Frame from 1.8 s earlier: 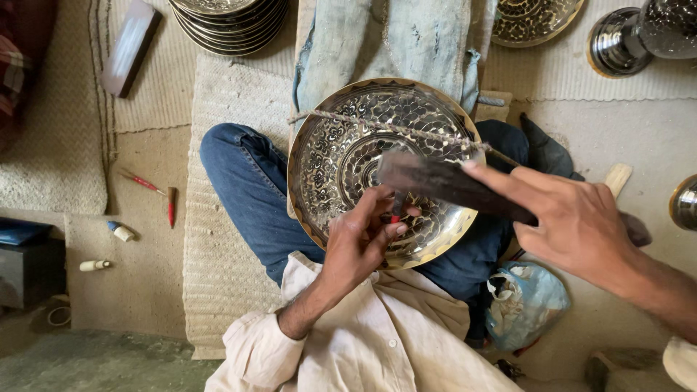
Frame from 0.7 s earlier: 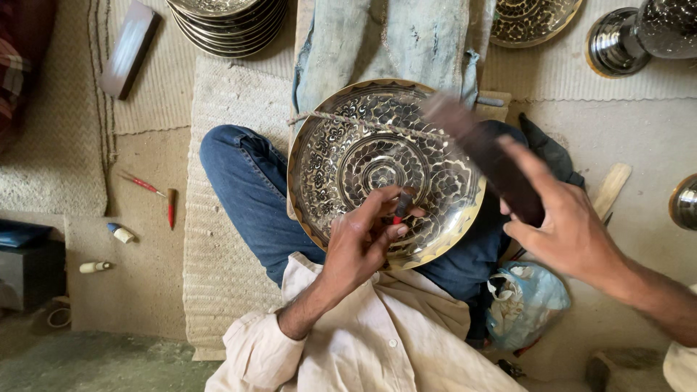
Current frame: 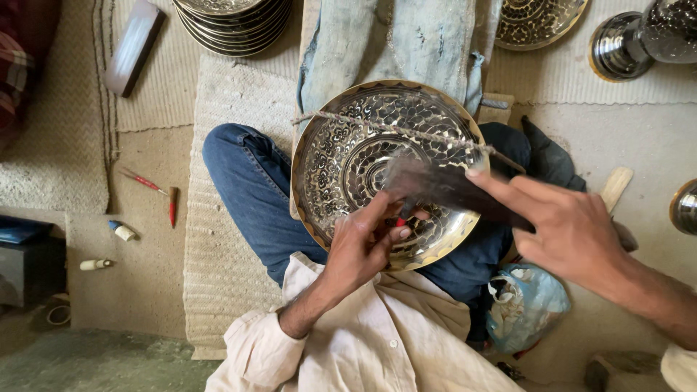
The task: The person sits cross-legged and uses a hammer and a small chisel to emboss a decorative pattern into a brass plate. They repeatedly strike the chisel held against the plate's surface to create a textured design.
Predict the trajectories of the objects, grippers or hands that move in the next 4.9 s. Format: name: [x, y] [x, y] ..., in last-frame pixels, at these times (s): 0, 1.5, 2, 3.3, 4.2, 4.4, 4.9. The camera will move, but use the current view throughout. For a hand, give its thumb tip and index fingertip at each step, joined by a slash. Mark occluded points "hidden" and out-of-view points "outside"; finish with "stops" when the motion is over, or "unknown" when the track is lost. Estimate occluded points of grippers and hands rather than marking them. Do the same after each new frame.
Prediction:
dark wooden mallet stick: [503, 203] [533, 160] [587, 120] [503, 157] [504, 153] [509, 167] [530, 173]
small chisel with red band: [403, 217] [385, 209] [386, 209] [386, 207] [389, 207] [390, 206] [376, 205]
left hand: [404, 230]/[403, 197] [395, 216]/[382, 189] [396, 215]/[382, 190] [394, 213]/[383, 186] [395, 213]/[386, 182] [397, 214]/[388, 183] [386, 212]/[381, 178]
right hand: [513, 229]/[485, 157] [524, 194]/[543, 109] [525, 174]/[588, 78] [514, 190]/[468, 118] [533, 190]/[467, 131] [539, 194]/[471, 143] [516, 198]/[532, 129]

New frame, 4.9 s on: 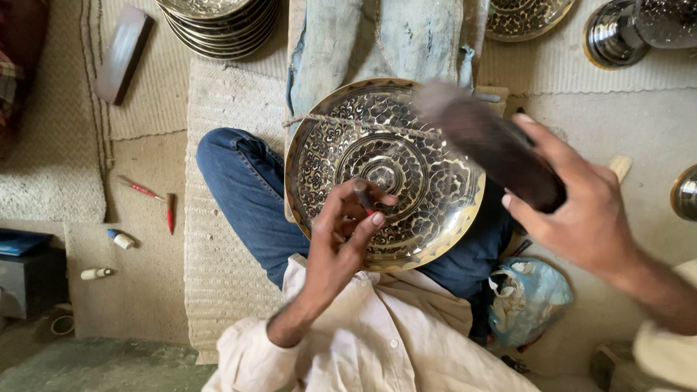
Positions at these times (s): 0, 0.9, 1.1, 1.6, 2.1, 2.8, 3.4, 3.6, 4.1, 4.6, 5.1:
dark wooden mallet stick: [521, 170] [611, 314] [523, 283] [579, 268] [539, 246] [522, 257] [519, 258] [518, 258] [535, 244] [552, 221] [527, 213]
small chisel with red band: [368, 208] [420, 245] [420, 247] [423, 243] [424, 242] [422, 243] [421, 245] [421, 245] [419, 231] [418, 226] [418, 223]
left hand: [379, 215]/[372, 181] [392, 252]/[448, 233] [401, 253]/[452, 236] [417, 258]/[447, 228] [418, 257]/[445, 228] [413, 255]/[444, 228] [410, 254]/[446, 233] [413, 256]/[444, 235] [417, 247]/[437, 212] [419, 241]/[434, 205] [416, 239]/[431, 201]
right hand: [508, 195]/[520, 126] [546, 306]/[636, 286] [509, 294]/[530, 257] [520, 285]/[565, 249] [510, 277]/[542, 221] [514, 274]/[525, 229] [515, 277]/[522, 232] [516, 276]/[522, 231] [529, 254]/[560, 211] [518, 250]/[565, 190] [513, 245]/[527, 178]

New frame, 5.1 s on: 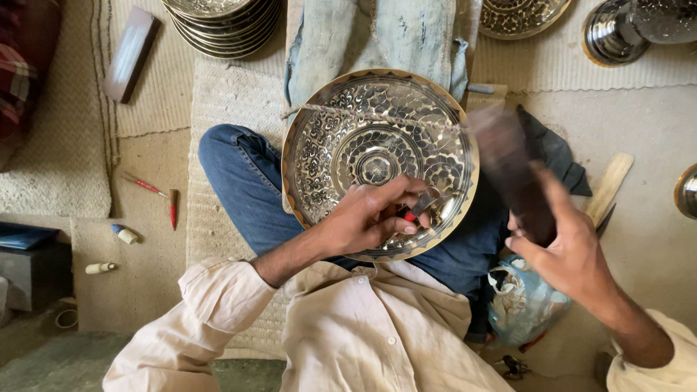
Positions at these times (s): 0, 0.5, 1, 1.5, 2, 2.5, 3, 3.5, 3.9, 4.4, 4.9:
dark wooden mallet stick: [527, 201] [512, 216] [538, 203] [516, 221] [514, 221] [551, 199] [529, 198] [516, 196] [514, 195] [523, 188] [512, 201]
left hand: [412, 228]/[428, 189] [414, 227]/[426, 200] [411, 228]/[427, 194] [414, 231]/[428, 205] [411, 217]/[428, 190] [403, 214]/[416, 180] [406, 214]/[415, 174] [405, 215]/[413, 174] [408, 216]/[416, 176] [411, 217]/[421, 182] [410, 217]/[421, 181]
right hand: [513, 236]/[526, 165] [515, 234]/[533, 165] [517, 238]/[537, 173] [521, 240]/[533, 176] [503, 242]/[520, 193] [504, 221]/[554, 184] [510, 223]/[547, 160] [510, 225]/[519, 153] [511, 225]/[516, 153] [514, 223]/[528, 151] [521, 220]/[514, 163]

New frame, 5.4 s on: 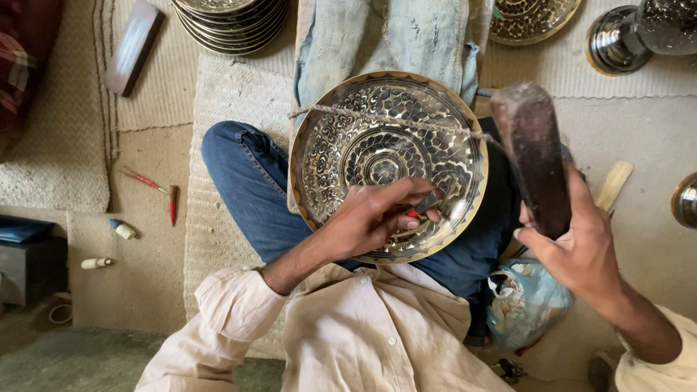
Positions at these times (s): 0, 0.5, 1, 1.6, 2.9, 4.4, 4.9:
dark wooden mallet stick: [543, 188] [529, 188] [510, 184] [509, 163] [512, 190] [529, 155] [544, 212]
small chisel with red band: [417, 209] [399, 202] [392, 197] [393, 198] [397, 199] [379, 197] [420, 219]
left hand: [415, 218]/[430, 185] [399, 210]/[402, 176] [396, 206]/[397, 172] [394, 206]/[396, 172] [395, 206]/[405, 176] [389, 202]/[378, 175] [419, 235]/[436, 189]
right hand: [522, 228]/[558, 150] [528, 209]/[546, 153] [514, 201]/[517, 135] [509, 200]/[514, 123] [533, 207]/[489, 156] [551, 167]/[529, 112] [529, 238]/[564, 178]

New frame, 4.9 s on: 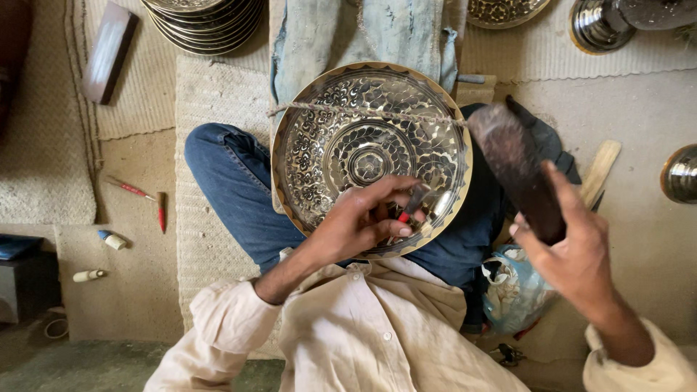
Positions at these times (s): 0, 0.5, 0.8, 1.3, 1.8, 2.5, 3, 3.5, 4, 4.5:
dark wooden mallet stick: [531, 198] [585, 271] [533, 279] [524, 278] [539, 277] [524, 274] [533, 259] [524, 225] [519, 217] [521, 204]
small chisel with red band: [407, 212] [417, 244] [417, 244] [418, 245] [419, 246] [418, 245] [421, 239] [417, 221] stops
left hand: [407, 229]/[421, 182] [405, 254]/[447, 235] [402, 250]/[449, 233] [402, 250]/[448, 235] [395, 244]/[448, 237] [399, 248]/[447, 238] [409, 248]/[454, 226] [416, 237]/[440, 199] [414, 235]/[434, 196] [414, 237]/[435, 196]
right hand: [518, 226]/[549, 163] [524, 274]/[554, 263] [512, 286]/[531, 265] [523, 291]/[540, 253] [524, 294]/[550, 246] [536, 288]/[534, 247] [534, 280]/[545, 247] [537, 240]/[537, 194] [512, 238]/[522, 179] [512, 238]/[530, 168]

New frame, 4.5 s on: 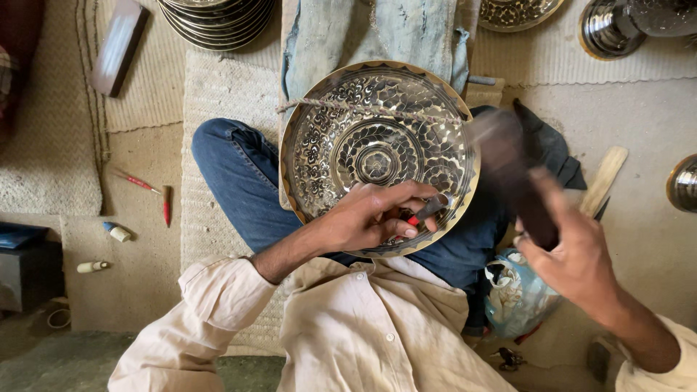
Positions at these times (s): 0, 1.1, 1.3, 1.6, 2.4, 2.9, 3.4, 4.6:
dark wooden mallet stick: [527, 205] [517, 217] [517, 218] [534, 206] [561, 196] [523, 197] [532, 191] [522, 175]
small chisel with red band: [419, 216] [415, 219] [416, 219] [416, 219] [412, 211] [403, 202] stops
left hand: [419, 235]/[442, 195] [413, 235]/[436, 203] [412, 235]/[435, 203] [413, 233]/[436, 201] [410, 224]/[429, 187] [404, 216]/[412, 178] stops
right hand: [517, 240]/[537, 169] [530, 238]/[512, 179] [528, 239]/[514, 185] [523, 243]/[545, 168] [530, 225]/[540, 206] [478, 224]/[519, 189] [518, 211]/[535, 157] [514, 215]/[532, 139]

